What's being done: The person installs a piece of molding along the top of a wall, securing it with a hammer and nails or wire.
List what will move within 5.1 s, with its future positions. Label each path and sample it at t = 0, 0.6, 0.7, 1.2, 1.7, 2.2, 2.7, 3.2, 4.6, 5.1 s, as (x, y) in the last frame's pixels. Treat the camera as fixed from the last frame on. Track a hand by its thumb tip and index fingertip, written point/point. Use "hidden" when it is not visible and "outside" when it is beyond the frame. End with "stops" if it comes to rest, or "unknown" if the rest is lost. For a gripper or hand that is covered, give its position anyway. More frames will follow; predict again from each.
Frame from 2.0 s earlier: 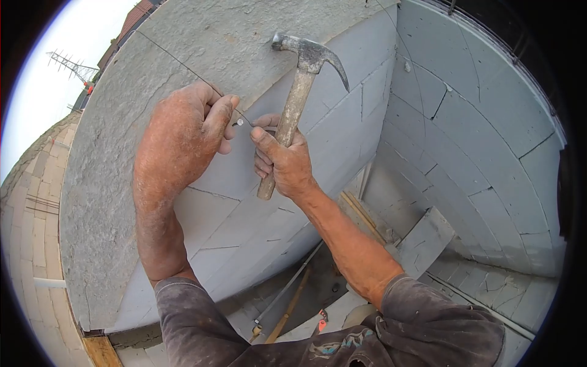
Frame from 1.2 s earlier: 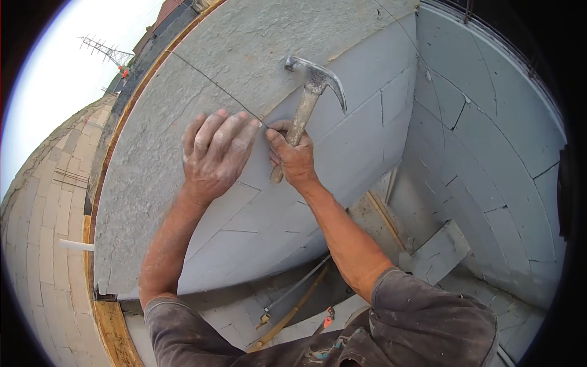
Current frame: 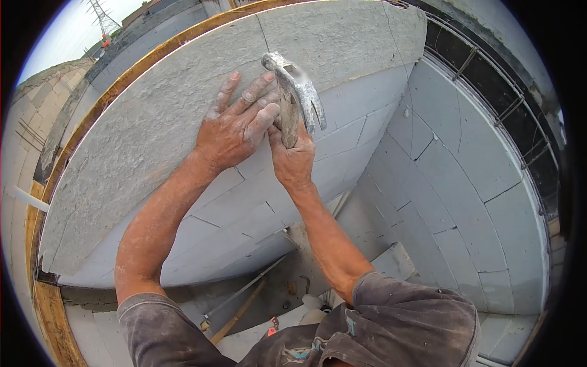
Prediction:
claw hammer with wooden handle: (290, 101) (321, 82) (319, 98) (300, 70) (305, 106) (316, 87) (312, 119) (391, 159) (345, 145) (320, 129)
thin tie wire: (273, 75) (279, 92) (280, 96) (278, 92) (281, 98) (281, 100) (281, 103) stops
left hand: (266, 120)/(273, 114) (265, 113)/(272, 109) (266, 113)/(273, 108) (251, 116)/(265, 111) (259, 117)/(259, 113) (244, 116)/(253, 114) (251, 118)/(257, 111) (243, 112)/(254, 110) (246, 114)/(261, 111) (258, 115)/(279, 99)
right hand: (270, 128)/(274, 117) (293, 104)/(298, 107) (289, 116)/(294, 118) (279, 102)/(289, 100) (270, 124)/(275, 129) (289, 103)/(298, 109) (281, 122)/(280, 128) (343, 169)/(334, 165) (316, 161)/(321, 160) (294, 140)/(295, 137)

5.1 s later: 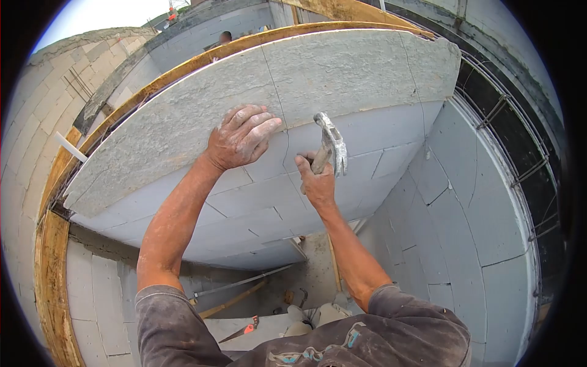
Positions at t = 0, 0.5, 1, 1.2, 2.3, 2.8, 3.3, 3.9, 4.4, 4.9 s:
claw hammer with wooden handle: (324, 155) (292, 176) (291, 185) (292, 175) (303, 113) (304, 103) (309, 106) (313, 86) (302, 122) (310, 122)
thin tie wire: (286, 127) (286, 127) (284, 132) (285, 132) (277, 124) (280, 107) (280, 102) (279, 105) stops
left hand: (264, 133)/(279, 124) (269, 128)/(283, 120) (267, 134)/(278, 130) (268, 135)/(272, 129) (264, 132)/(260, 125) (271, 136)/(269, 133) (273, 122)/(269, 110) (273, 114)/(271, 108) (268, 116)/(267, 111) (267, 112)/(270, 106)
right hand: (297, 160)/(300, 157) (270, 182)/(276, 170) (259, 188)/(270, 175) (265, 169)/(285, 160) (274, 129)/(280, 130) (279, 104)/(288, 110) (281, 109)/(294, 102) (297, 96)/(302, 84) (278, 118)/(279, 112) (288, 120)/(292, 128)

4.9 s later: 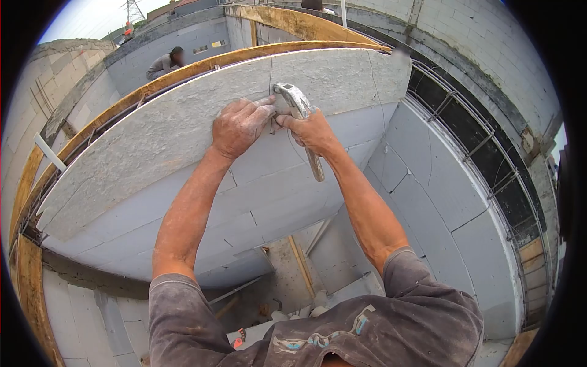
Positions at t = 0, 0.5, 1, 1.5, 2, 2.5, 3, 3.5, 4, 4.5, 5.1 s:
claw hammer with wooden handle: (301, 123) (291, 108) (283, 101) (293, 97) (291, 101) (289, 91) (277, 132) (262, 147) (301, 121) (266, 146) (291, 235)
thin tie wire: (274, 112) (275, 103) (275, 103) (276, 104) (278, 104) (278, 108) (274, 101) (265, 127) (272, 110) (268, 121) (273, 112)
left hand: (265, 115)/(270, 109) (269, 125)/(272, 121) (264, 128)/(265, 126) (261, 117)/(263, 116) (270, 118)/(273, 116) (264, 117)/(267, 116) (285, 88)/(280, 85) (291, 105)/(287, 99) (268, 115)/(263, 118) (283, 95)/(279, 103) (273, 95)/(271, 115)
right hand: (283, 121)/(285, 128) (283, 115)/(283, 109) (284, 103)/(286, 95) (291, 103)/(295, 93) (289, 109)/(295, 96) (292, 102)/(295, 92) (271, 116)/(275, 117) (262, 121)/(256, 118) (295, 104)/(299, 105) (260, 127)/(258, 129) (278, 220)/(276, 221)

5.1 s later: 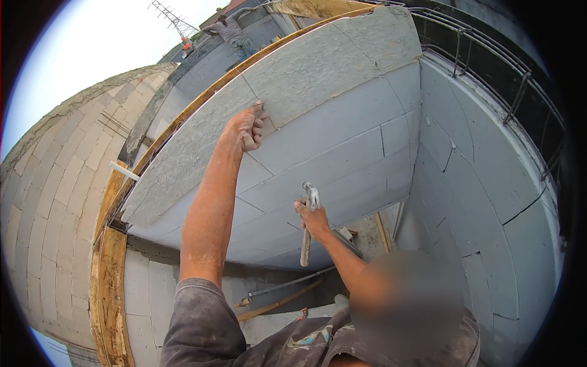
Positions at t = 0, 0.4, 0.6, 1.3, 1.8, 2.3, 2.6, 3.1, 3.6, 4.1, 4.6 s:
claw hammer with wooden handle: (309, 217) (344, 271) (344, 266) (306, 178) (310, 165) (302, 160) (308, 137) (286, 133) (220, 180) (218, 186) (223, 187)
left hand: (260, 100)/(268, 116) (266, 110)/(259, 116) (263, 110)/(261, 109) (263, 132)/(260, 110) (267, 138)/(262, 111) (267, 139)/(263, 112) (250, 142)/(237, 123) (160, 201)/(176, 195) stops
right hand: (295, 204)/(296, 205) (331, 264)/(334, 267) (332, 258)/(337, 260) (299, 184)/(309, 185) (294, 174)/(303, 172) (297, 167)/(304, 169) (293, 147)/(301, 154) (286, 143)/(298, 132) (226, 188)/(226, 177) (221, 192)/(224, 181) (226, 195)/(230, 183)

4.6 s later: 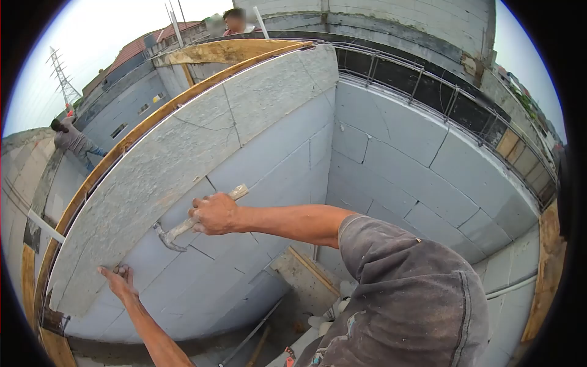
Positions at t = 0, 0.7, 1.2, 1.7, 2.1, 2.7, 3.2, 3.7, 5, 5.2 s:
claw hammer with wooden handle: (190, 223) (240, 93) (278, 79) (299, 72) (306, 62) (359, 227) (345, 261) (333, 288) (324, 312) (327, 311)
left hand: (98, 266)/(118, 266) (98, 266)/(116, 266) (98, 266)/(116, 266) (97, 267)/(116, 266) (96, 266)/(117, 264) (107, 273)/(125, 266) (376, 361)/(382, 365) (327, 357)/(331, 356) (360, 323)/(363, 324) (359, 325)/(361, 325)
right hand: (197, 231)/(196, 217) (236, 96)/(243, 107) (275, 73)/(277, 90) (295, 66)/(296, 81) (299, 56)/(302, 73) (346, 228)/(356, 232) (406, 267)/(412, 262) (335, 296)/(339, 291) (331, 317)/(332, 311) (334, 315)/(334, 309)

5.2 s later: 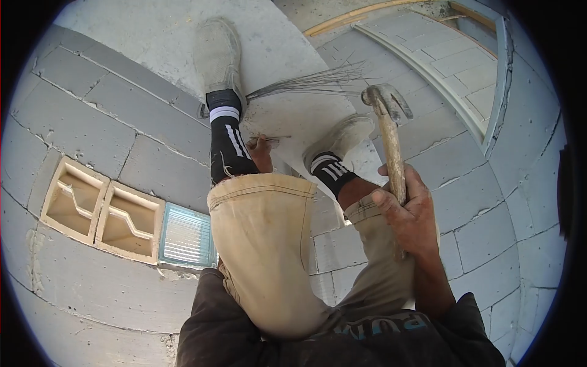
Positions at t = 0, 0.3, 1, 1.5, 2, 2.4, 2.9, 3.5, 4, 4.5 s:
claw hammer with wooden handle: (392, 151) (404, 159) (410, 158) (381, 175) (414, 291) (418, 338) (463, 336) (475, 361) hidden hidden
left hand: (262, 135)/(261, 140) (271, 140)/(273, 146) (285, 126)/(280, 130) (258, 212)/(256, 209) unknown
right hand: (373, 194)/(384, 173) (385, 198)/(393, 176) (393, 197)/(399, 178) (371, 201)/(381, 172) unknown

